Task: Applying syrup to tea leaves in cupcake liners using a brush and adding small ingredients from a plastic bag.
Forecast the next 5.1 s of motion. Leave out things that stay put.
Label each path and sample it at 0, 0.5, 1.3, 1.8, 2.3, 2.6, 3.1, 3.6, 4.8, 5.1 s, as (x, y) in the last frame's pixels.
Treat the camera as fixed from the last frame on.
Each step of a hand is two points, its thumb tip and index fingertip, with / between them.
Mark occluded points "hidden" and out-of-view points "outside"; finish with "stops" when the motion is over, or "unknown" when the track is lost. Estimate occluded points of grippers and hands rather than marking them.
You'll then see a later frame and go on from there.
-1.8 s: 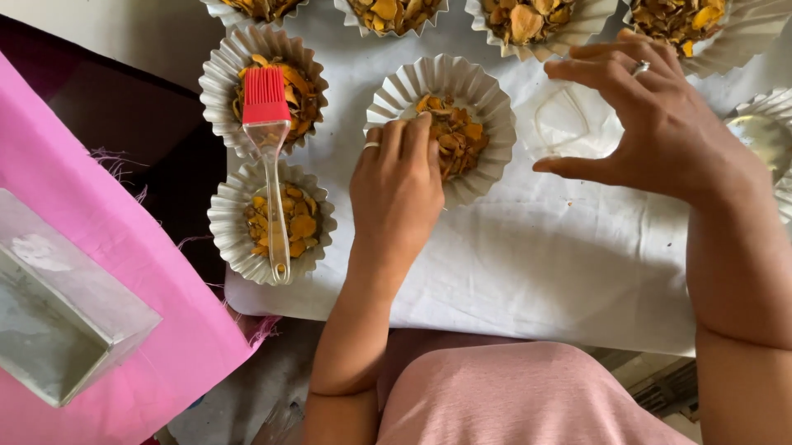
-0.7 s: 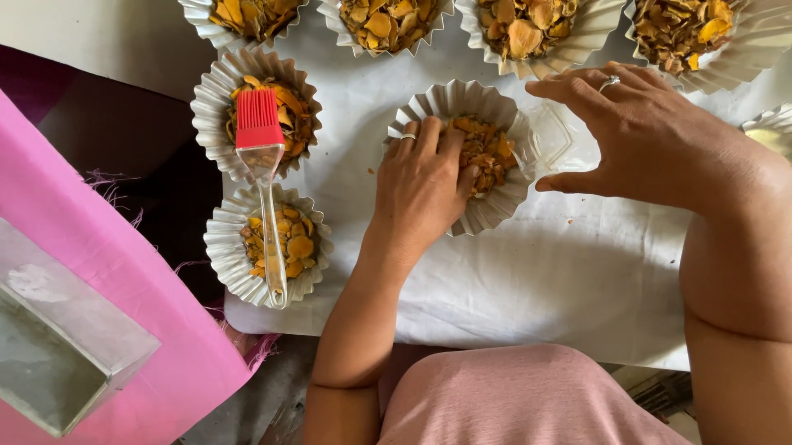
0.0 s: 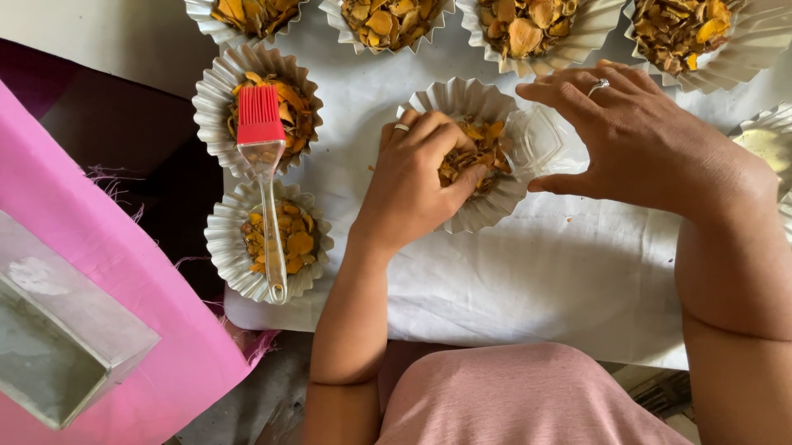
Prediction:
small clear plastic bag: (544, 143) (520, 146) (555, 128) (548, 132) (537, 140) (519, 156) (520, 160) (534, 152) (554, 135) (546, 140)
bunch of dried orange-brown slices: (474, 153) (474, 160) (481, 153) (480, 157) (462, 163) (457, 155) (463, 165) (470, 194) (473, 167) (482, 166)
left hand: (485, 173)/(465, 157) (483, 161)/(491, 132) (491, 176)/(472, 127) (483, 172)/(465, 143) (481, 158)/(470, 159) (490, 155)/(474, 162) (493, 157)/(494, 130) (516, 187)/(521, 157) (480, 191)/(451, 155) (460, 172)/(457, 166)
right hand: (534, 192)/(524, 88) (506, 197)/(505, 88) (537, 184)/(546, 59) (531, 186)/(536, 63) (523, 192)/(522, 73) (492, 212)/(499, 96) (495, 209)/(503, 93) (508, 197)/(522, 87) (536, 194)/(542, 74) (528, 198)/(532, 83)

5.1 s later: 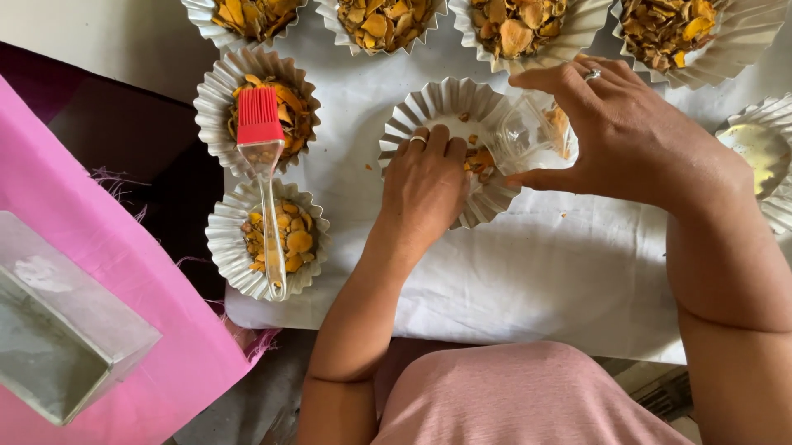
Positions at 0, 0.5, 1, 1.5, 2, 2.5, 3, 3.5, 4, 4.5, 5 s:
small clear plastic bag: (535, 133) (526, 138) (494, 159) (498, 150) (503, 149) (486, 166) (489, 164) (485, 169) (464, 111) (471, 99) (478, 116)
bunch of dried orange-brown slices: (475, 162) (464, 161) (453, 170) (466, 163) (431, 199) stops
left hand: (453, 169)/(451, 163) (457, 154)/(454, 156) (466, 151)/(467, 147) (439, 161)/(456, 119) (448, 144)/(445, 103) (472, 160)/(466, 136) (473, 164)/(478, 149) (463, 159)/(476, 149) (416, 123)/(425, 123) (414, 120)/(422, 108) (411, 126)/(419, 126)
right hand: (519, 191)/(520, 79) (514, 189)/(513, 84) (480, 199)/(480, 107) (481, 199)/(485, 96) (483, 199)/(486, 93) (465, 214)/(461, 120) (468, 210)/(466, 117) (465, 216)/(461, 120) (583, 52)/(566, 39) (542, 79)/(543, 58) (553, 83)/(559, 94)

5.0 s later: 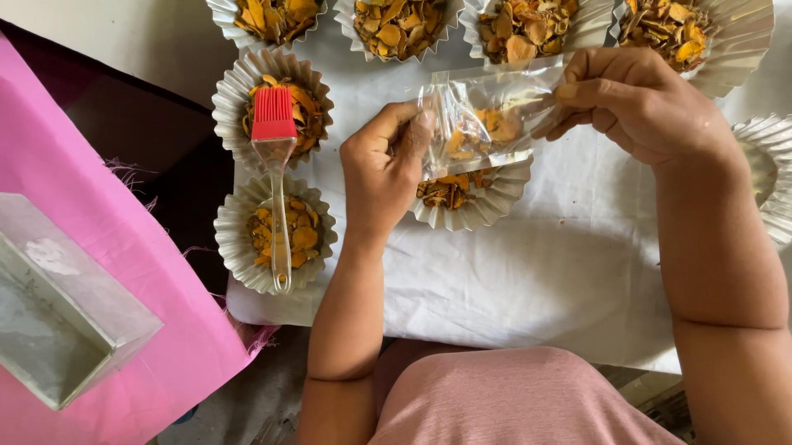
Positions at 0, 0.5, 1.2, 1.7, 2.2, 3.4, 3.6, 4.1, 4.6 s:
small clear plastic bag: (490, 119) (485, 126) (575, 116) (536, 153) (523, 146) (525, 149) (527, 148) (518, 153) (516, 145)
bunch of dried orange-brown slices: (453, 187) (453, 187) (453, 187) (483, 165) (469, 149) (502, 148) (500, 149) (484, 167) (471, 181)
left hand: (429, 122)/(434, 125) (451, 139)/(429, 161) (450, 166)/(445, 135) (433, 195)/(460, 172) (471, 166)/(468, 138) (481, 157)/(508, 131) (491, 149)/(493, 122) (538, 208)/(526, 151) (530, 197)/(510, 154)
right hand: (561, 92)/(566, 102) (552, 85)/(577, 59) (547, 172)/(565, 55) (525, 197)/(514, 99) (515, 187)/(511, 94) (506, 195)/(514, 92) (508, 198)/(517, 91) (504, 191)/(510, 108) (512, 193)/(512, 93)

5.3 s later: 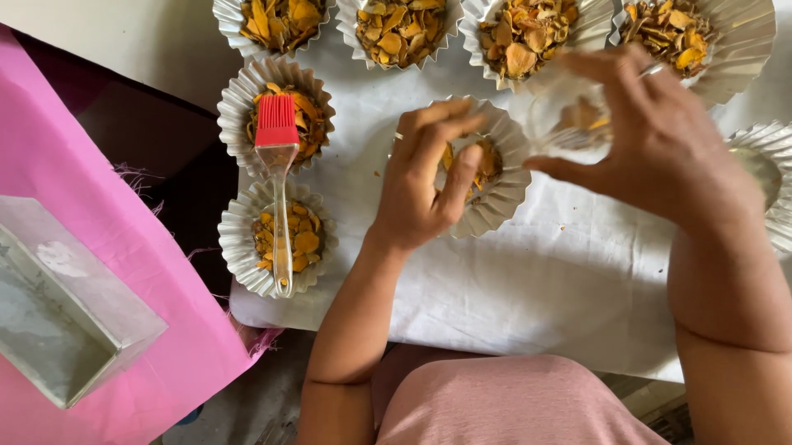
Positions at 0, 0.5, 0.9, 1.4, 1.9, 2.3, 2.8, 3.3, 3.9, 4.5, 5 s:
small clear plastic bag: (569, 117) (576, 120) (568, 123) (561, 130) (543, 140) (523, 152) (511, 154) (505, 157) (509, 149) (517, 166) (558, 138)
bunch of dried orange-brown slices: (476, 166) (473, 182) (466, 177) (460, 173) (457, 169) (462, 152) (461, 143) (462, 134) (474, 135) (528, 174) (568, 150)
left hand: (484, 159)/(486, 124) (457, 174)/(462, 162) (465, 181)/(458, 168) (444, 187)/(451, 173) (442, 170)/(446, 168) (474, 167)/(477, 146) (475, 157)/(471, 130) (467, 147)/(461, 134) (454, 140)/(459, 159) (504, 191)/(510, 161) (434, 180)/(444, 143)
right hand: (536, 176)/(562, 64) (546, 171)/(585, 49) (538, 177)/(564, 60) (533, 183)/(549, 69) (523, 190)/(534, 87) (505, 196)/(510, 101) (494, 189)/(503, 99) (488, 194)/(500, 102) (490, 193)/(510, 91) (499, 204)/(511, 113) (523, 188)/(563, 79)

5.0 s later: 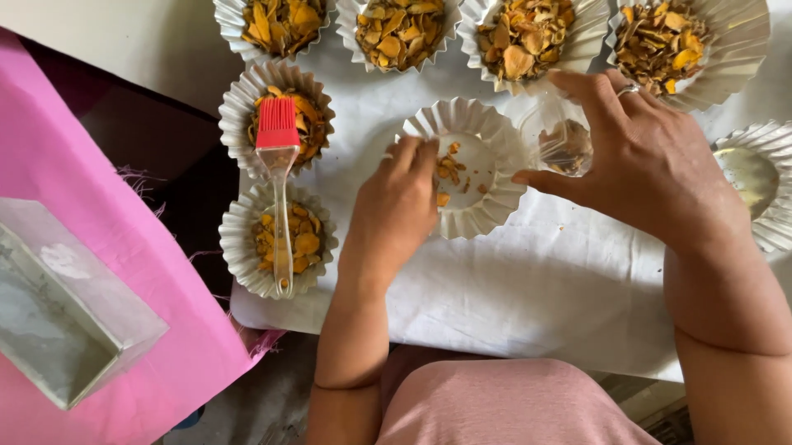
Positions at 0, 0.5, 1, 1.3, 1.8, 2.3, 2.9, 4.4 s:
small clear plastic bag: (554, 136) (546, 140) (544, 143) (542, 147) (530, 161) (503, 178) (528, 159) (536, 162)
bunch of dried orange-brown slices: (564, 147) (557, 152) (558, 154) (556, 156) (544, 162) (538, 161) (531, 158) (539, 161)
left hand: (431, 178)/(441, 142) (454, 177)/(467, 139) (478, 191)/(476, 143) (472, 178)/(466, 171) (472, 176)/(467, 177) (489, 170)/(478, 165) (479, 162)/(476, 138) (487, 175)/(480, 167)
right hand: (520, 186)/(558, 77) (516, 186)/(546, 85) (516, 186)/(544, 90) (515, 189)/(537, 91) (518, 201)/(524, 108) (497, 211)/(497, 130) (517, 206)/(527, 105) (519, 210)/(528, 114)

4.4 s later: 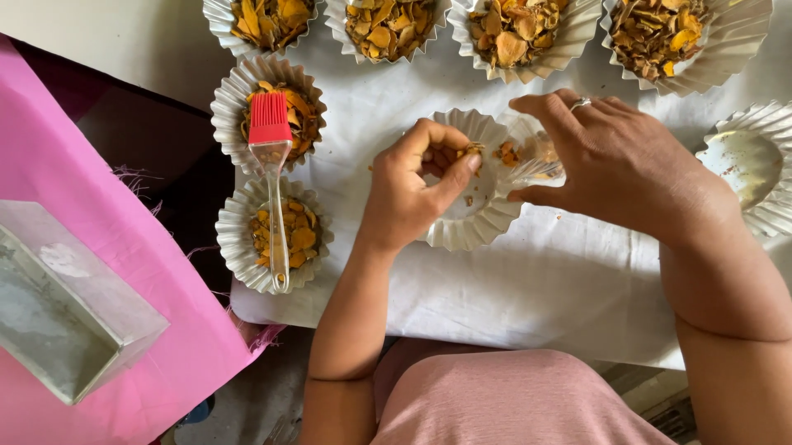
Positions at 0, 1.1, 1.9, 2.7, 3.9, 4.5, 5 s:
bunch of dried orange-brown slices: (532, 152) (532, 146) (542, 146) (529, 160) (539, 146) (523, 156) (517, 160)
left hand: (478, 167)/(471, 159) (473, 174)/(458, 146) (442, 180)/(452, 173) (497, 167)/(501, 144) (453, 169)/(457, 159) (483, 164)/(491, 141) (521, 215)/(493, 151)
right hand: (513, 202)/(520, 104) (521, 201)/(528, 99) (528, 199)/(538, 94) (512, 207)/(516, 112) (530, 203)/(535, 96) (516, 208)/(513, 105) (509, 216)/(517, 111)

